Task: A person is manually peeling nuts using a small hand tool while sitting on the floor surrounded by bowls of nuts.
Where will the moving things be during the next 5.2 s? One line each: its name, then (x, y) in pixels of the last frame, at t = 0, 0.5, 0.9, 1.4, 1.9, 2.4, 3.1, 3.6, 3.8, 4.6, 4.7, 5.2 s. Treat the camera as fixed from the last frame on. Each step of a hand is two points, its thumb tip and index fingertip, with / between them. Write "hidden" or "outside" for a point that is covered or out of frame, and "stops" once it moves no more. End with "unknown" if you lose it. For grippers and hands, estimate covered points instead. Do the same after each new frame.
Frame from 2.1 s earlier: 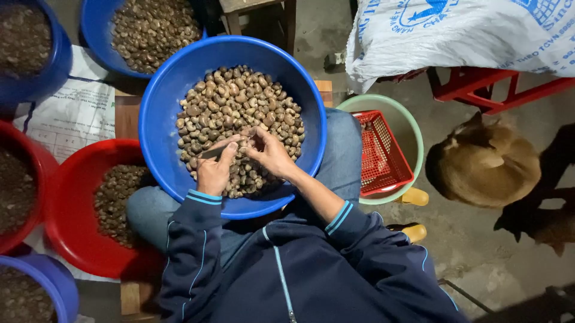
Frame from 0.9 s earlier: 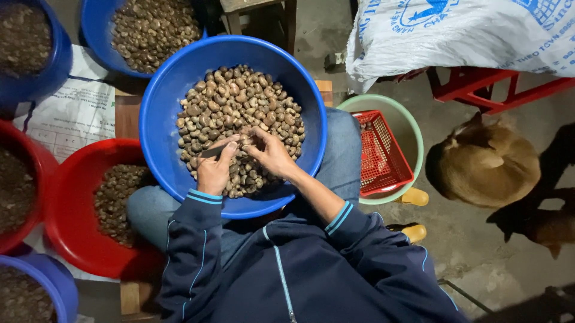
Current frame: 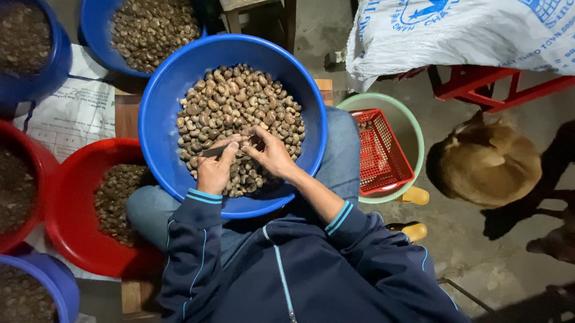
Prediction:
right hand: (244, 147)/(247, 133) (244, 147)/(245, 134) (244, 145)/(246, 132) (246, 145)/(245, 138) (247, 141)/(249, 134) (250, 135)/(245, 131) (247, 142)/(245, 132) (247, 145)/(246, 134) stops

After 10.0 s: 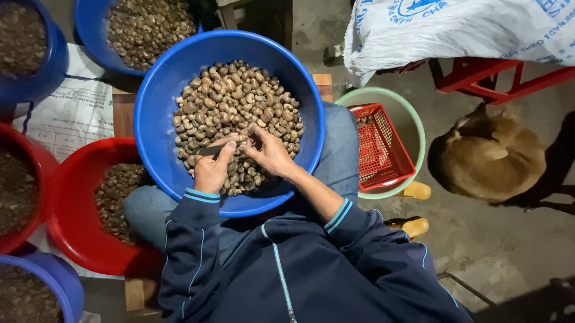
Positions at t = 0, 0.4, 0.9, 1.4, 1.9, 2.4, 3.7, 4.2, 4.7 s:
brown cashew nut: (242, 143) (240, 142) (240, 142) (242, 141) (365, 107) hidden hidden hidden hidden
left hand: (233, 141)/(237, 139) (228, 140)/(231, 136) (231, 140)/(232, 136) (232, 143)/(235, 139) (220, 138)/(225, 135) (220, 140)/(224, 136) (216, 142)/(220, 140) stops
right hand: (245, 146)/(247, 134) (245, 147)/(247, 136) (244, 149)/(248, 139) (244, 147)/(246, 136) (357, 111)/(367, 106) (374, 137)/(386, 135) unknown

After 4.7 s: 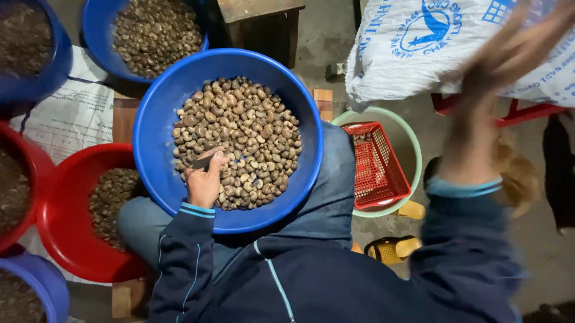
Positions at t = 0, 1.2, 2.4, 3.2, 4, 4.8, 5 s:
left hand: (216, 156)/(220, 150) (214, 147)/(218, 142) (226, 148)/(232, 143) stops
right hand: (523, 14)/outside (249, 172)/(243, 162) (241, 152)/(243, 140) (241, 155)/(246, 142) (241, 152)/(247, 141) (243, 151)/(241, 138) (241, 153)/(239, 137)

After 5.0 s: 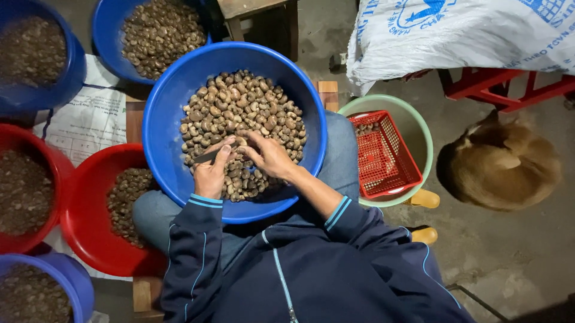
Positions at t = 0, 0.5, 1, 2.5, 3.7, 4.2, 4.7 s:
small dark peeling knife: (206, 157) (203, 157) (205, 157) (209, 157) (196, 157) (172, 156) (188, 156)
brown cashew nut: (239, 143) (240, 143) (241, 145) (241, 146) (283, 124) hidden hidden
left hand: (227, 145)/(232, 140) (225, 145)/(230, 140) (228, 147)/(233, 142) (230, 149)/(234, 144) (214, 146)/(219, 139) (191, 145)/(195, 138) (204, 145)/(207, 140)
right hand: (242, 150)/(240, 134) (241, 151)/(242, 137) (240, 154)/(245, 140) (242, 155)/(250, 146) (278, 132)/(283, 115) (372, 140)/(376, 140) (279, 113)/(279, 99)

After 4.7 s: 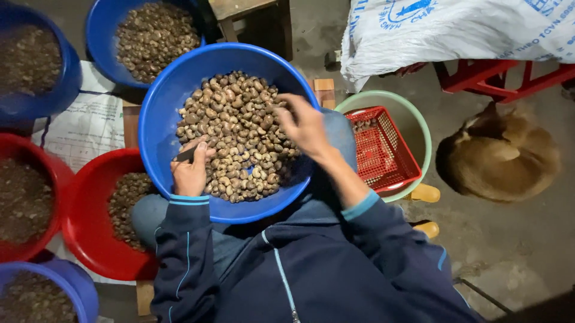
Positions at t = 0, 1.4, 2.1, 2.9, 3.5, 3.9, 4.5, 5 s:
small dark peeling knife: (186, 155) (200, 153) (203, 151) (197, 152) (197, 152) (193, 152) (186, 148) (218, 133)
brown cashew nut: hidden (226, 137) (231, 137) (225, 136) (226, 136) (225, 136) (243, 118) (245, 124)
left hand: (202, 144)/(204, 139) (218, 136)/(221, 130) (221, 140)/(224, 134) (215, 138)/(218, 131) (214, 139)/(217, 133) (210, 138)/(212, 131) (204, 135)/(207, 128) (234, 125)/(239, 122)
right hand: (276, 110)/(276, 96) (232, 139)/(233, 126) (230, 143)/(234, 133) (230, 136)/(229, 127) (233, 139)/(229, 131) (231, 139)/(228, 130) (242, 124)/(247, 110) (249, 127)/(251, 117)

